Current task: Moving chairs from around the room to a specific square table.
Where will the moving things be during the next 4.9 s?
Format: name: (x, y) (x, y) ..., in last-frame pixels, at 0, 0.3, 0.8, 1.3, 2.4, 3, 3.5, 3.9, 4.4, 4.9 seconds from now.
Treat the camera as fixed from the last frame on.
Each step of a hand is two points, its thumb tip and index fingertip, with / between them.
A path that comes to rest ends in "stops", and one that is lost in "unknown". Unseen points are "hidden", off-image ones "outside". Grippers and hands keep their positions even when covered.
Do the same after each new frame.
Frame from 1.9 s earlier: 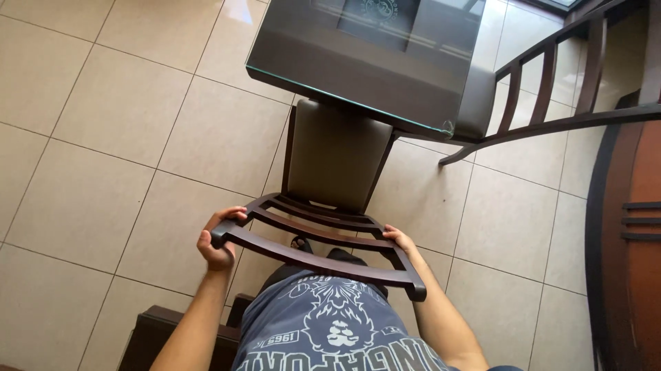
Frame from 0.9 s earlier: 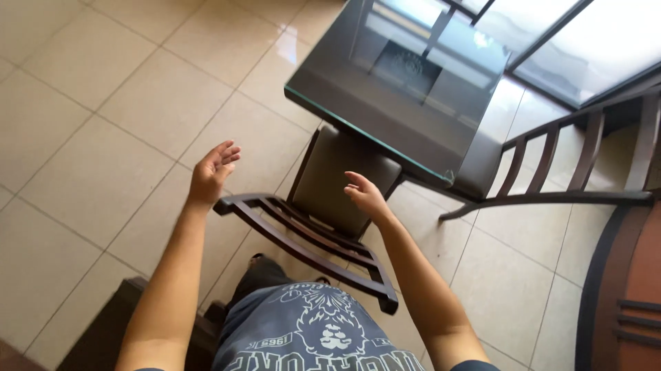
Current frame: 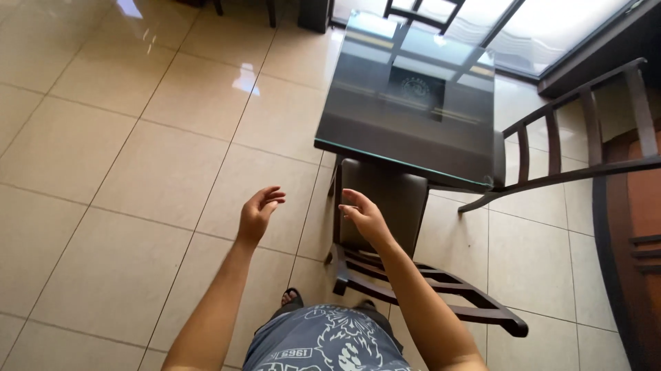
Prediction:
left hand: (274, 205)/(279, 190) (269, 203)/(275, 189) (271, 202)/(276, 187) (255, 188)/(263, 176) (166, 103)/(176, 99) (163, 47)/(172, 45) outside outside outside outside
right hand: (345, 206)/(344, 189) (337, 203)/(335, 187) (329, 192)/(328, 175) (311, 181)/(313, 166) (249, 105)/(256, 92) (210, 29)/(214, 18) outside outside outside outside

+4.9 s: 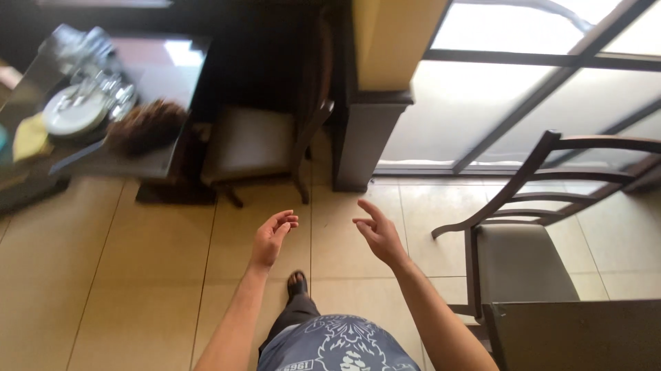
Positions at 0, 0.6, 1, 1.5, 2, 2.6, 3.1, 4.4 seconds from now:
dark wooden ladder-back chair with padded seat: (277, 139) (277, 139) (277, 139) (277, 139) (270, 176) (280, 200) (286, 218) (272, 288)
left hand: (287, 226)/(292, 214) (296, 102)/(286, 91) (315, 105)/(306, 100) (306, 128)/(292, 119) (320, 196)/(310, 187) (330, 276)/(323, 267) (316, 318)/(315, 310) outside
right hand: (360, 222)/(361, 200) (361, 190)/(375, 172) (371, 210)/(385, 197) (365, 203)/(377, 185) (355, 208)/(361, 184) (332, 198)/(336, 175) (319, 233)/(322, 222) (295, 347)/(299, 361)

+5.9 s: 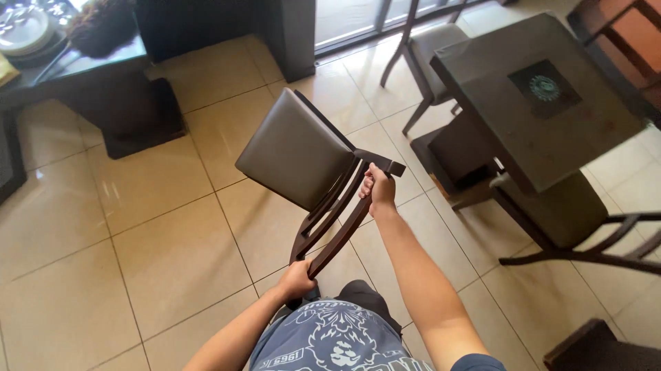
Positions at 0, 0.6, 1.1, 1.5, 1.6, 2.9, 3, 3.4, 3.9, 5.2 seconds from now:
dark wooden ladder-back chair with padded seat: (322, 180) (311, 216) (324, 260) (341, 268) (351, 262) (394, 238) (395, 237) (394, 230) (409, 208) (429, 218)
left hand: (313, 280)/(313, 274) (270, 315)/(271, 308) (250, 354)/(256, 344) (269, 360)/(273, 353) (280, 357)/(283, 348) (364, 311)/(360, 297) (363, 292)/(361, 283) (340, 250)/(342, 239) (365, 203)/(375, 203) (354, 209)/(362, 208)
right hand: (372, 164)/(370, 175) (364, 231)/(359, 240) (374, 318)/(367, 324) (396, 348)/(391, 346) (409, 344)/(404, 340) (487, 323)/(482, 319) (485, 323)/(480, 317) (484, 292)/(480, 287) (503, 246)/(500, 244) (529, 274)/(514, 263)

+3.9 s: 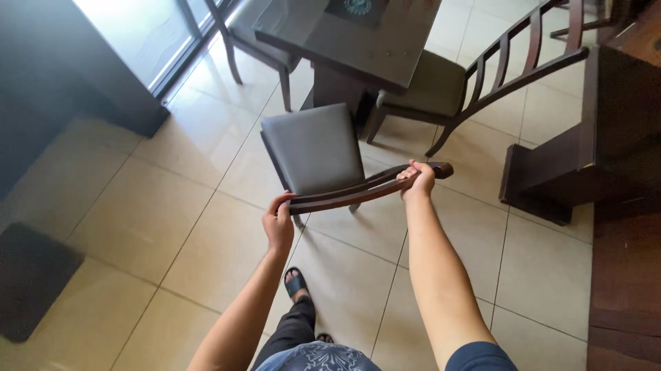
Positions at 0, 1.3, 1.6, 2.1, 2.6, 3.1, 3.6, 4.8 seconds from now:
dark wooden ladder-back chair with padded seat: (325, 180) (342, 182) (356, 188) (353, 182) (331, 163) (341, 153) (347, 145) (338, 125)
left hand: (284, 203)/(292, 197) (277, 215)/(284, 208) (273, 216)/(278, 208) (265, 201)/(271, 196) (238, 152)/(246, 149) (246, 129)/(254, 126) (250, 108)/(258, 106) (244, 90)/(252, 92)
right hand: (416, 162)/(413, 161) (445, 173)/(431, 172) (453, 177)/(431, 176) (451, 180)/(427, 179) (414, 193)/(396, 186) (414, 186)/(397, 181) (411, 181)/(410, 172) (406, 154)/(402, 145)

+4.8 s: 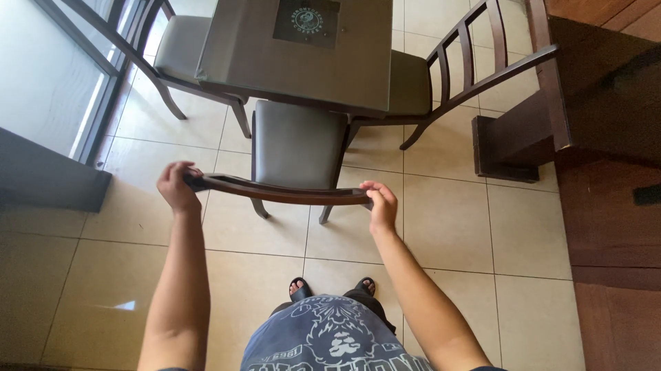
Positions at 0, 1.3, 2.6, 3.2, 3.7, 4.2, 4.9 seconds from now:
dark wooden ladder-back chair with padded seat: (294, 173) (292, 159) stops
left hand: (181, 165)/(190, 164) (294, 210)/(275, 191) (260, 308)/(232, 291) (184, 343)/(161, 324) (131, 359)/(110, 345) (72, 337)/(51, 327) outside
right hand: (371, 194)/(365, 185) (357, 223)/(358, 197) (349, 222)/(371, 187) (310, 241)/(325, 205) (267, 248)/(272, 213) (199, 247)/(191, 221) (68, 231)/(59, 213)

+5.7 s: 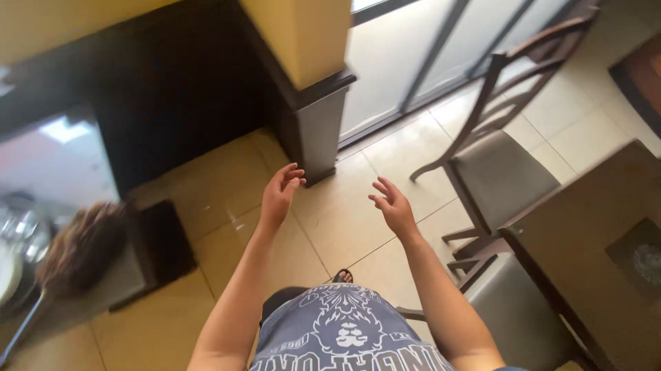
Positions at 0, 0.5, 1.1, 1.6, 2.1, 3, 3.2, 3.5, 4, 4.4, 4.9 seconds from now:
dark wooden ladder-back chair with padded seat: (491, 155) (491, 155) (491, 155) (430, 203) (430, 184) (462, 212) (466, 222) (470, 236) (475, 238) stops
left hand: (296, 180)/(297, 165) (332, 139)/(337, 128) (362, 113)/(371, 104) (395, 130)/(402, 114) (419, 127)/(425, 108) (521, 138)/(529, 131) (535, 147)/(544, 140) (550, 171)/(562, 167) (548, 174)/(558, 170) (553, 186)/(568, 182) (550, 187)/(564, 184)
right hand: (377, 197)/(380, 178) (402, 180)/(405, 167) (400, 179)/(411, 168) (405, 181)/(416, 181) (401, 180)/(411, 178) (435, 202)/(434, 206) (440, 206)/(442, 210) (455, 213)/(452, 218) (451, 220)/(453, 225) (456, 228)/(452, 235) (453, 228)/(451, 233)

